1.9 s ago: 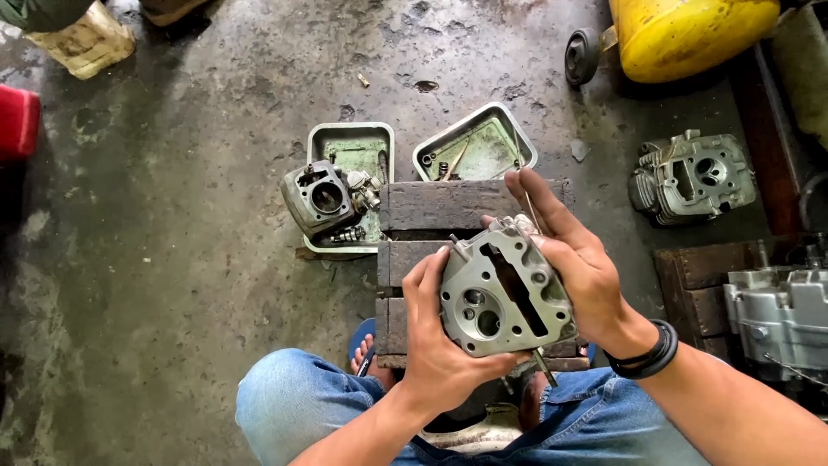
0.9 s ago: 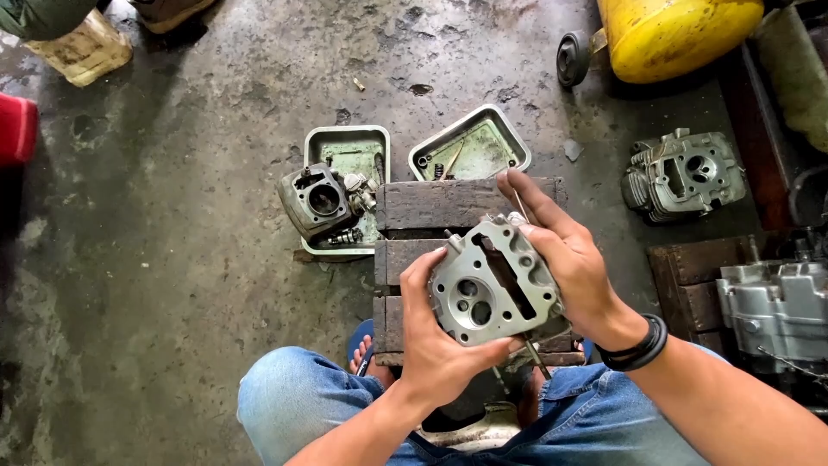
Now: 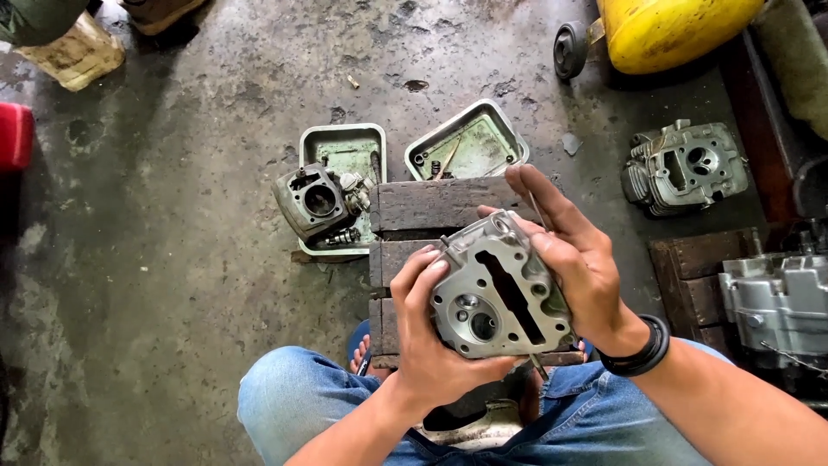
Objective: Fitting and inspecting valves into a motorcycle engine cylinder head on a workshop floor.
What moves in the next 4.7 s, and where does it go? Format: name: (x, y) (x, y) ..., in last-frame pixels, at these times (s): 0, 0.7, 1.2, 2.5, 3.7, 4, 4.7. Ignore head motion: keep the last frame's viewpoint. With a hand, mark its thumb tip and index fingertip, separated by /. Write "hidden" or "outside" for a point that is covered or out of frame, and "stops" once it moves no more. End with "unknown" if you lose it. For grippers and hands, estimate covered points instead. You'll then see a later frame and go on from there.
silver aluminium cylinder head: (501, 293) (480, 284) (466, 272) (475, 282) (475, 278) stops
thin steel engine valve: (537, 210) (538, 206) (514, 197) (539, 216) (515, 203) (506, 204) hidden
left hand: (518, 350)/(442, 264) (505, 336)/(433, 275) (482, 316)/(416, 248) (496, 329)/(433, 274) (494, 331)/(433, 247) (491, 328)/(426, 236) (485, 322)/(445, 242)
right hand: (538, 240)/(521, 170) (532, 229)/(521, 166) (510, 216)/(499, 161) (535, 236)/(523, 181) (518, 222)/(502, 179) (512, 219)/(493, 182) (495, 236)/(488, 176)

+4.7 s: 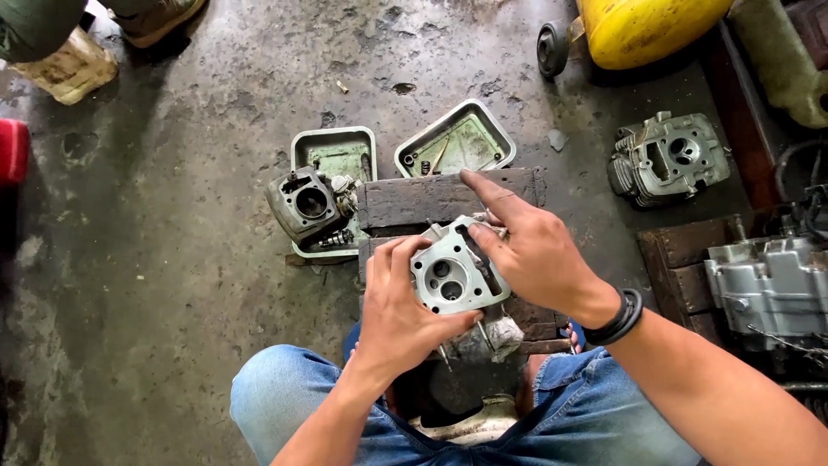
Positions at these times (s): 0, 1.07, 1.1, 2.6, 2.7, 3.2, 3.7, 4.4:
silver aluminium cylinder head: (459, 271) (451, 255) (451, 256) (451, 272) (451, 271) (438, 267) (426, 251) (425, 246)
left hand: (473, 317)/(429, 240) (465, 297)/(414, 211) (465, 297)/(417, 212) (457, 317)/(426, 230) (456, 314)/(426, 228) (441, 301)/(413, 222) (435, 279)/(405, 206) (434, 267)/(407, 205)
right hand: (477, 233)/(467, 174) (470, 251)/(468, 243) (471, 251)/(469, 243) (459, 253)/(461, 254) (459, 254)/(459, 253) (448, 239)/(450, 234) (438, 226)/(444, 223) (428, 222)/(441, 235)

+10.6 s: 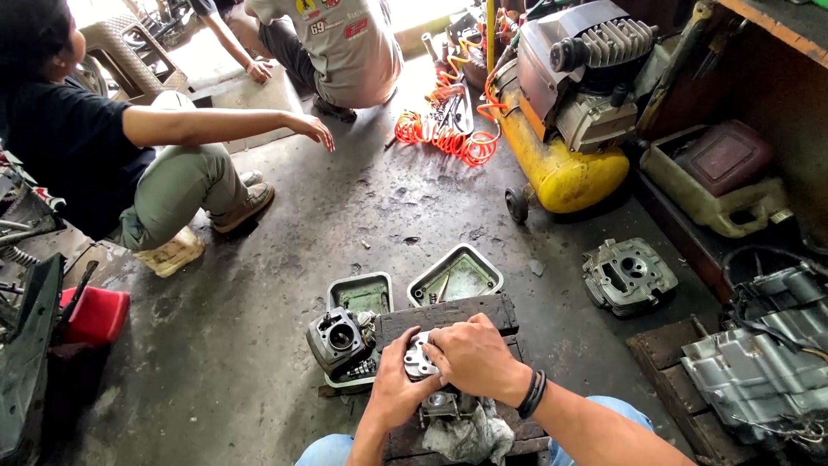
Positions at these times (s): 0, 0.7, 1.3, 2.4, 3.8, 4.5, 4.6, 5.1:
right hand: (429, 346)/(443, 356) (430, 342)/(438, 338) (432, 341)/(440, 339) (433, 341)/(445, 342) stops

